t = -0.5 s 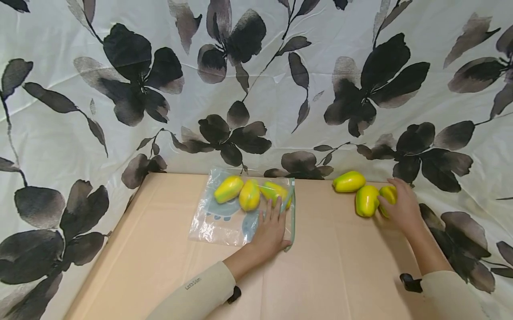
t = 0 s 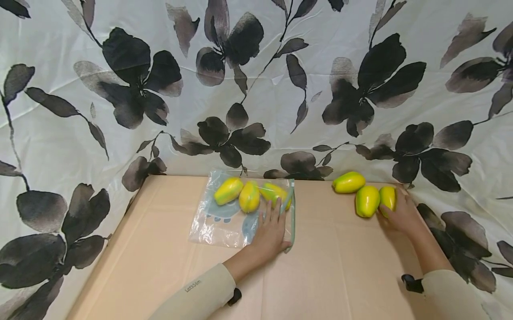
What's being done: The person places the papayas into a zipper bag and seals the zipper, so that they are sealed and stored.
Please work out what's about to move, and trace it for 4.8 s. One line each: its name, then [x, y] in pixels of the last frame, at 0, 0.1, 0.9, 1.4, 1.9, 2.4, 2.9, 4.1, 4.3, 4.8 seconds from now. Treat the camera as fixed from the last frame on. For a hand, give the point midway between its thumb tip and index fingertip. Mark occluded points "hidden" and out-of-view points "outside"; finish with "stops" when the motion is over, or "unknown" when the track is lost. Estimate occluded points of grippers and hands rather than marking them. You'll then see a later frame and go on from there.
yellow-green papaya: [389, 201] [389, 201] [390, 199] [397, 193] [378, 193] [347, 196] [319, 207] [294, 218] [291, 219] [288, 219]
right hand: [392, 197] [393, 198] [396, 199] [402, 193] [385, 194] [353, 198] [324, 207] [298, 218] [297, 218] [293, 218]

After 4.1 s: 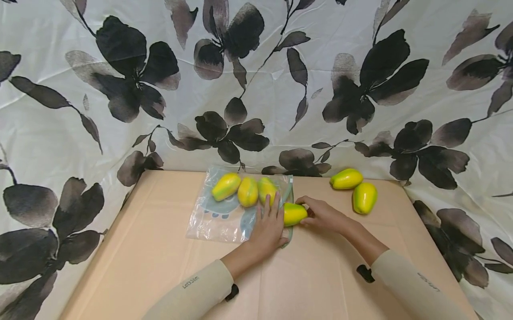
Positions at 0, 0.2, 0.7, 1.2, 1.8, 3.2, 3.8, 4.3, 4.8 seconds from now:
right hand: [297, 215] [295, 215] [291, 214] [287, 217] [309, 206] [368, 194] [371, 199] [372, 199] [361, 201]

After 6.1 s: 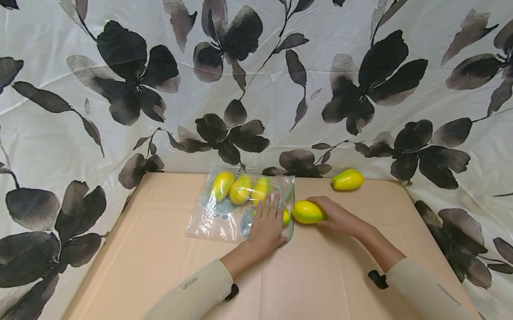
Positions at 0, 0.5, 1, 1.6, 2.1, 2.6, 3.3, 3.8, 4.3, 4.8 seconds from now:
yellow-green papaya: [309, 212] [299, 212] [294, 214] [290, 215] [289, 217] [283, 217] [269, 213] stops
right hand: [312, 213] [306, 212] [301, 215] [296, 214] [296, 211] [291, 212] [305, 201] [334, 184] [349, 177] [353, 181]

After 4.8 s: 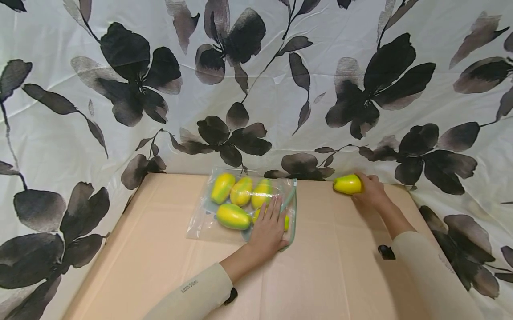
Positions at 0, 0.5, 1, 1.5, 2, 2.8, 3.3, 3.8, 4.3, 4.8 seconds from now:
yellow-green papaya: [349, 185] [350, 188] [347, 190] [335, 202] [318, 210] [303, 215] [296, 217] [290, 215] [285, 211] [281, 207]
right hand: [356, 185] [356, 189] [351, 192] [340, 203] [322, 210] [307, 215] [300, 214] [293, 213] [293, 205] [296, 202]

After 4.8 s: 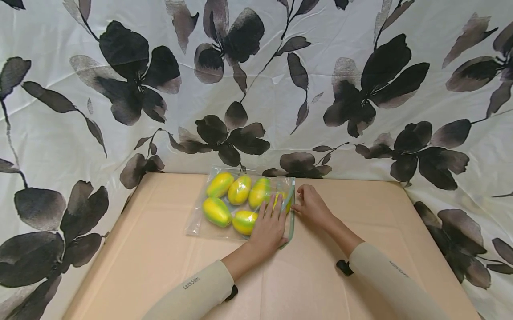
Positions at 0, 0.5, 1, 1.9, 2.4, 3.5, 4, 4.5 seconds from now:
left hand: [286, 224] [286, 224] [286, 225] [286, 226] [288, 226] [293, 222] [281, 193] [283, 171]
right hand: [294, 201] [298, 193] [295, 182] stops

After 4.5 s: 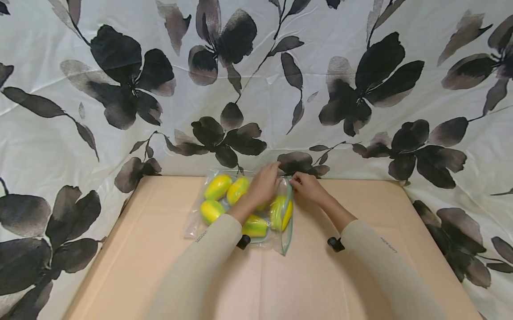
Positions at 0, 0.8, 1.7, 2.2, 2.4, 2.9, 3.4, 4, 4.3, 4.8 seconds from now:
right hand: [290, 183] [288, 182] [288, 185] [288, 194] [288, 199] [288, 209] [289, 221] [293, 241] [295, 249] [296, 251]

